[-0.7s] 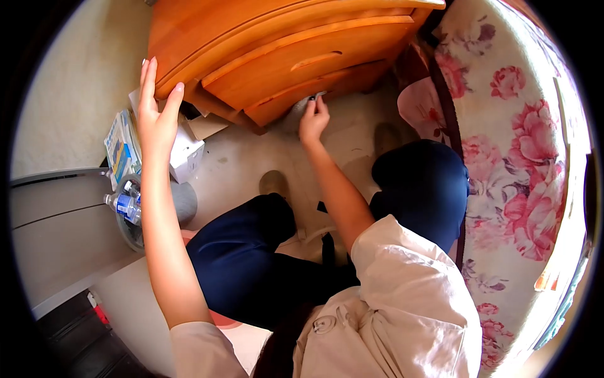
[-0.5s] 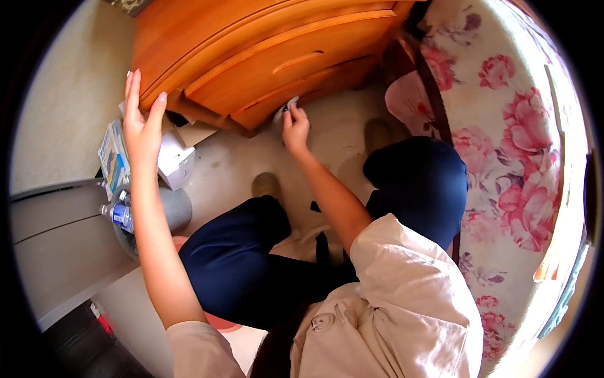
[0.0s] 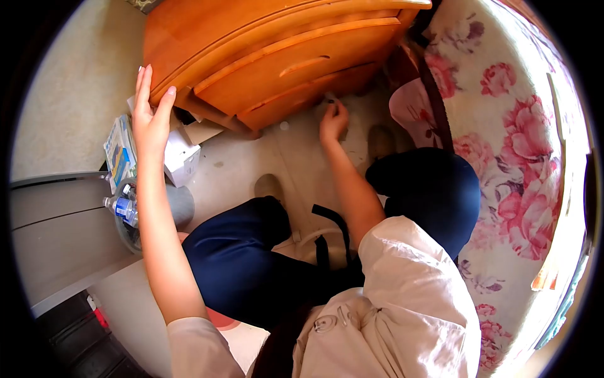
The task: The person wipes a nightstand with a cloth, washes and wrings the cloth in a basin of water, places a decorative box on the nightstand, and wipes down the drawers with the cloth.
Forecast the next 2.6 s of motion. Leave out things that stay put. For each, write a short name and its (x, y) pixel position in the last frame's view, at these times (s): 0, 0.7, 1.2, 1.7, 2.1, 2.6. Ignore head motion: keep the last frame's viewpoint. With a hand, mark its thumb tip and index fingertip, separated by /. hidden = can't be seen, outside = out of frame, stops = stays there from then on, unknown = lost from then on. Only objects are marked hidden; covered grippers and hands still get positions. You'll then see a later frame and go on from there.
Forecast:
gray cleaning cloth: (326, 103) (219, 142) (198, 110) (259, 134) (254, 131) (169, 124)
left hand: (171, 86)/(151, 65) (153, 109)/(141, 79) (188, 128)/(198, 111) (241, 145)/(250, 135) (231, 147)/(238, 133) (176, 138)/(173, 126)
right hand: (333, 102)/(338, 98) (234, 119)/(242, 110) (193, 120)/(180, 118) (241, 150)/(236, 144) (242, 148)/(238, 140) (195, 127)/(187, 118)

